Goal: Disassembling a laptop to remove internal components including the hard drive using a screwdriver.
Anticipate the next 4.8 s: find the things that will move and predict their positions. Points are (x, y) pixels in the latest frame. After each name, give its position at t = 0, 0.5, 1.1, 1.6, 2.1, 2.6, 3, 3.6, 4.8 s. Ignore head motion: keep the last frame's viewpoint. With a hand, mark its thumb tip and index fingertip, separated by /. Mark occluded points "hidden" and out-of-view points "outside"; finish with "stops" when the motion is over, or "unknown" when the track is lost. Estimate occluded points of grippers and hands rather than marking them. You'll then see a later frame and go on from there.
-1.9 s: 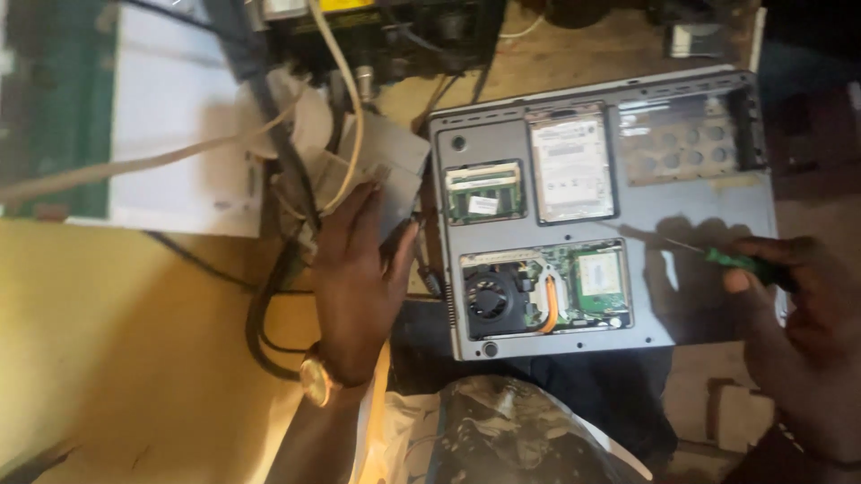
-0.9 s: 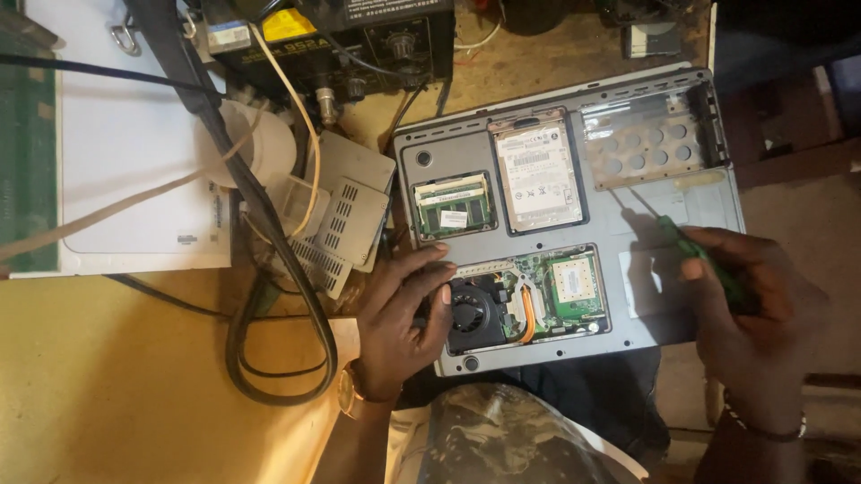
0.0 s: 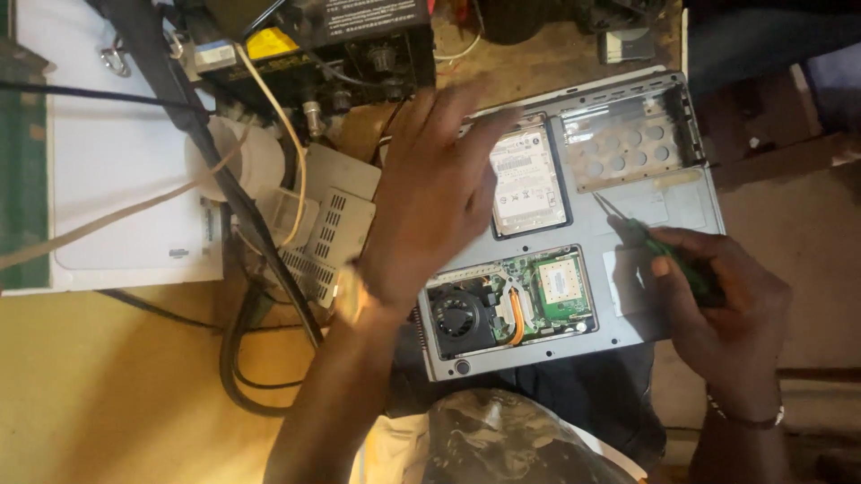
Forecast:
green-handled screwdriver: (650, 242) (643, 239) (641, 239) (636, 228) (634, 233) (630, 226) (636, 222) (641, 223) (657, 238)
left hand: (483, 151)/(509, 113) (476, 133)/(513, 110) (450, 134)/(485, 109) (492, 140)/(480, 114) (528, 182)/(479, 114) (525, 193)/(480, 120) (526, 193)/(486, 121) (516, 242)/(557, 81) (501, 239)/(541, 115)
right hand: (658, 261)/(662, 234) (655, 252)/(656, 228) (655, 262)/(655, 232) (650, 240)/(653, 223) (648, 246)/(648, 227) (644, 238)/(646, 222) (647, 238)/(650, 220) (653, 237)/(654, 220) (665, 246)/(656, 223)

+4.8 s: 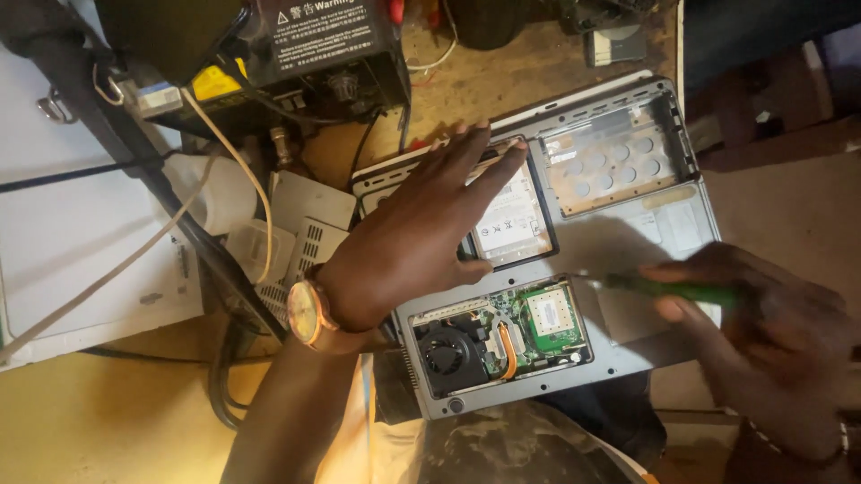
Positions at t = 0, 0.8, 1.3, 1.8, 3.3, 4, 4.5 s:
green-handled screwdriver: (648, 286) (599, 237) (593, 243) (643, 264) (534, 376) (537, 372) (543, 381)
left hand: (487, 275)/(522, 150) (482, 276)/(527, 150) (471, 272)/(538, 154) (482, 262)/(486, 147) (462, 216)/(459, 149) (527, 204)/(463, 158) (536, 206)/(466, 152)
right hand: (657, 296)/(648, 269) (578, 259)/(578, 237) (566, 269)/(559, 250) (597, 275)/(597, 243) (501, 324)/(496, 285) (499, 320)/(483, 307) (501, 322)/(492, 294)

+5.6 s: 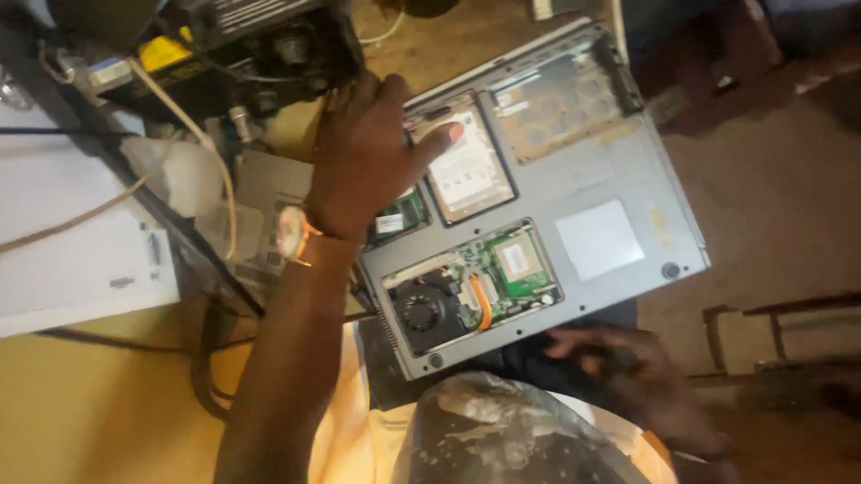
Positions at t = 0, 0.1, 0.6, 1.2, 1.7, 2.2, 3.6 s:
grey laptop with open underside bays: (509, 207) (503, 209) (508, 208) (541, 192) (619, 192) (559, 242) (494, 205)
green-handled screwdriver: (612, 354) (587, 350) (584, 332) (624, 323) (788, 269) hidden (459, 87)
left hand: (452, 132)/(397, 109) (461, 136)/(397, 113) (492, 92)/(411, 108) (509, 99)/(458, 65) (506, 194)/(460, 143) (471, 413)/(404, 315) (550, 350)/(562, 370)
right hand: (589, 359)/(557, 348) (555, 354)/(538, 350) (547, 324)/(578, 357) (579, 309)/(608, 335) (744, 265)/(713, 229) (688, 191)/(700, 168) (422, 125)/(415, 114)

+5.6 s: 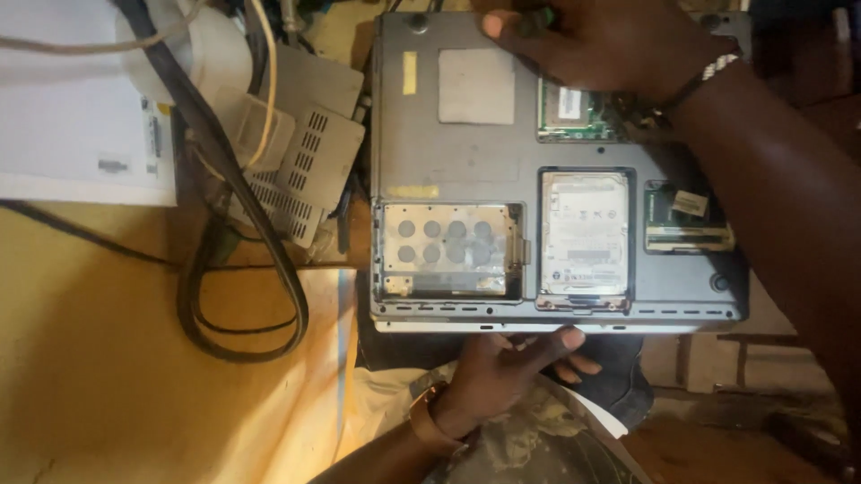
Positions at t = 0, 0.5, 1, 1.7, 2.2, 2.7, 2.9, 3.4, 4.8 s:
grey laptop with open underside bays: (554, 165) (550, 151) (570, 141) stops
green-handled screwdriver: hidden (811, 178) (725, 388) (757, 379) (730, 272) (672, 230) (670, 238) (658, 245) hidden
left hand: (579, 335)/(586, 367) (582, 336)/(592, 328) (575, 327)/(583, 253) (590, 317)/(622, 145) (577, 324)/(578, 168) (569, 327)/(533, 265) (566, 325)/(528, 280) (574, 323)/(527, 288) (611, 288)/(621, 235)

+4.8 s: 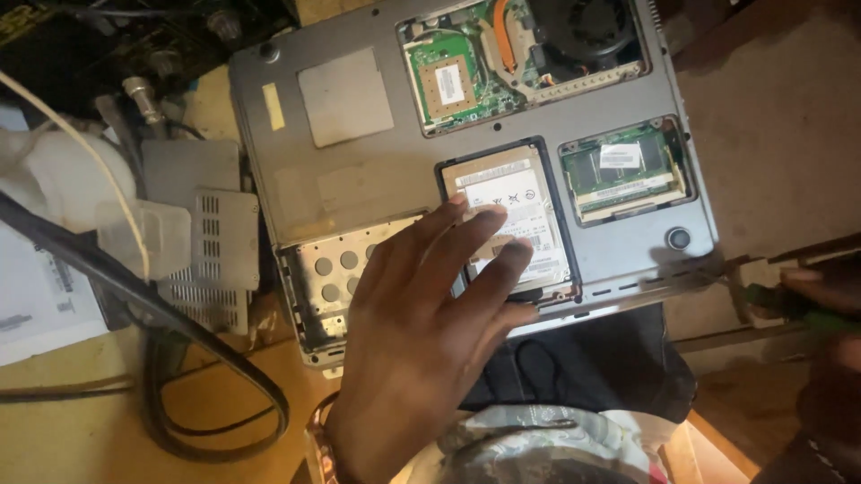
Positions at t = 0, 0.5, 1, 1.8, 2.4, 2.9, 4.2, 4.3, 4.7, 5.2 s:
green-handled screwdriver: hidden hidden (703, 379) (590, 326) hidden hidden hidden hidden hidden hidden
left hand: (536, 306)/(516, 254) (523, 278)/(496, 277) (525, 288)/(491, 265) (515, 301)/(487, 264) (494, 294)/(487, 265) (505, 297)/(488, 263) (506, 314)/(508, 298) (507, 316)/(508, 299) (497, 319)/(502, 298) (498, 319)/(500, 313)

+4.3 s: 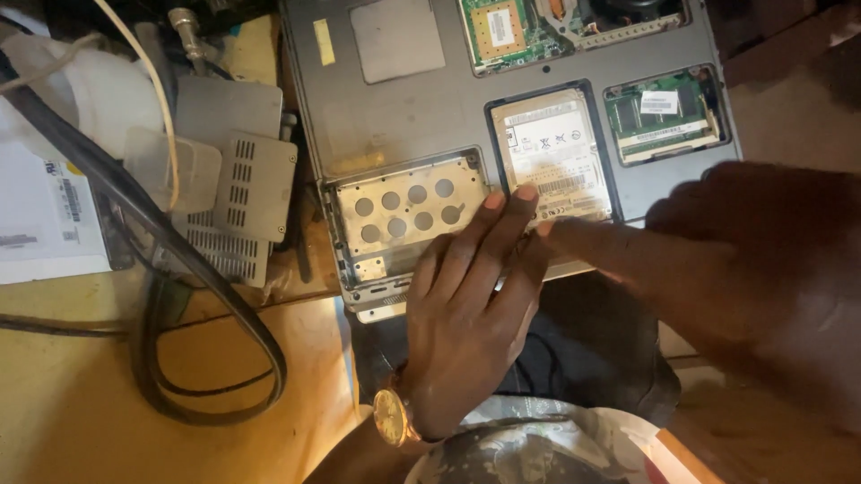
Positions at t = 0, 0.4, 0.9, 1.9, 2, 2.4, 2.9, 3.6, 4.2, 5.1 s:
green-handled screwdriver: hidden hidden hidden (647, 238) (637, 229) (635, 234) (607, 240) (637, 248) (650, 242) (616, 273)
left hand: (543, 254)/(547, 235) (537, 253)/(540, 235) (536, 255)/(538, 250) (541, 256)/(545, 237) (542, 257)/(545, 233) (541, 253)/(543, 236) (538, 255)/(542, 239) (531, 258)/(542, 237) (533, 265)/(542, 238) (542, 277)/(545, 239)
right hand: (624, 259)/(544, 233) (627, 250)/(544, 234) (663, 256)/(528, 245) (627, 289)/(640, 273) (584, 314)/(616, 196) (648, 247)/(597, 218) (624, 255)/(591, 217) (665, 244)/(609, 213) (637, 280)/(649, 193) (662, 322)/(619, 287)

